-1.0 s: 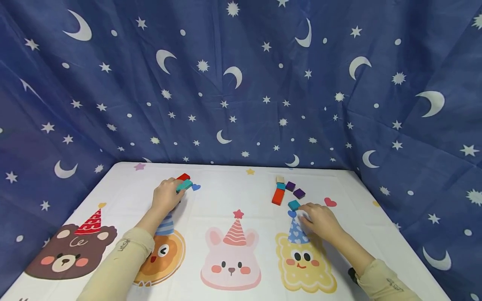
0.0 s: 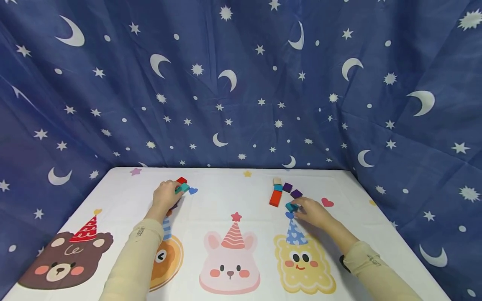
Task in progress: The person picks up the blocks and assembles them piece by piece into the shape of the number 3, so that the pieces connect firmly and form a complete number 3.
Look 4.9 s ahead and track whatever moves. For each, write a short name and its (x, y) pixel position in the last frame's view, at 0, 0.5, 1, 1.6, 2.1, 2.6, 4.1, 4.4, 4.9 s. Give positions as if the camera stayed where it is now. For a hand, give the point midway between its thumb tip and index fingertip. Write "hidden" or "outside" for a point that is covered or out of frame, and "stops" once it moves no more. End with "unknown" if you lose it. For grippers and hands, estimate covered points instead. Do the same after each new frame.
long turquoise block: (182, 189) (182, 189) (181, 189) (183, 192) (188, 195) (194, 197) (214, 209) (218, 210) (223, 210)
small teal-blue square block: (291, 207) (292, 206) (291, 205) (290, 206) (291, 206) (291, 205) (257, 207) (252, 208) (245, 209)
left hand: (181, 189) (178, 191) (179, 190) (179, 195) (186, 195) (194, 197) (212, 209) (216, 211) (220, 211)
right hand: (292, 209) (290, 206) (290, 208) (289, 208) (291, 208) (292, 207) (256, 209) (251, 209) (244, 211)

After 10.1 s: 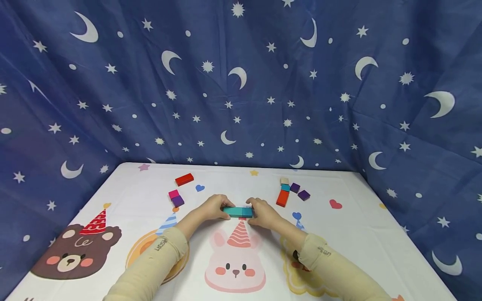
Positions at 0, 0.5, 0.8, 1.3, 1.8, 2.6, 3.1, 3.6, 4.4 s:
right hand: (246, 212) (249, 213) (251, 212) (254, 205) (259, 201) (272, 191) (279, 187) (287, 187) (284, 187)

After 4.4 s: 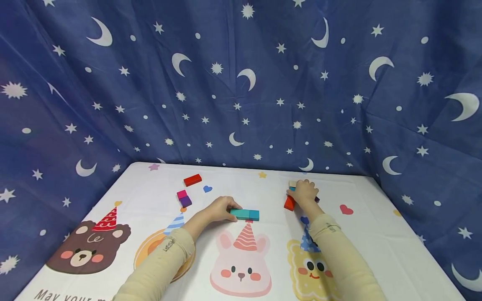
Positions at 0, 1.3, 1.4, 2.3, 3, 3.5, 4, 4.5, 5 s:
small teal-blue square block: (292, 189) (290, 185) (290, 184) (284, 188) (275, 194) (268, 201) (264, 204) stops
right hand: (293, 190) (288, 186) (288, 185) (282, 187) (275, 194) (269, 202) (264, 204) (261, 206) (260, 207)

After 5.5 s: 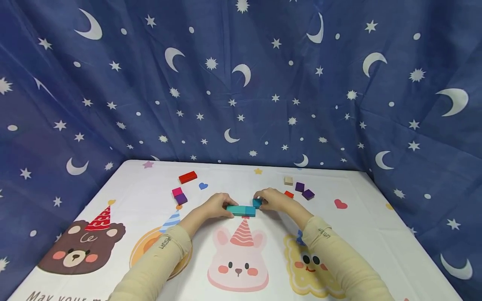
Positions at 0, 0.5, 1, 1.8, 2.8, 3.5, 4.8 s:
right hand: (256, 204) (256, 205) (254, 205) (255, 205) (255, 204) (260, 203) (282, 190)

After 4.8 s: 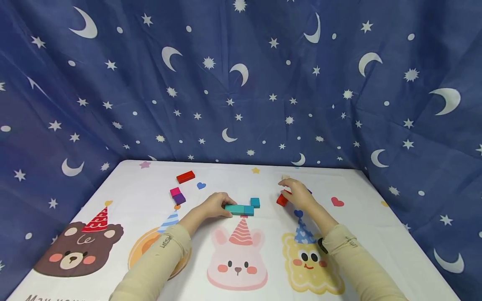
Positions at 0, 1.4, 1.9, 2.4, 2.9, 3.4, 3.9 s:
right hand: (279, 188) (302, 187) (305, 191) (306, 194) (307, 195) stops

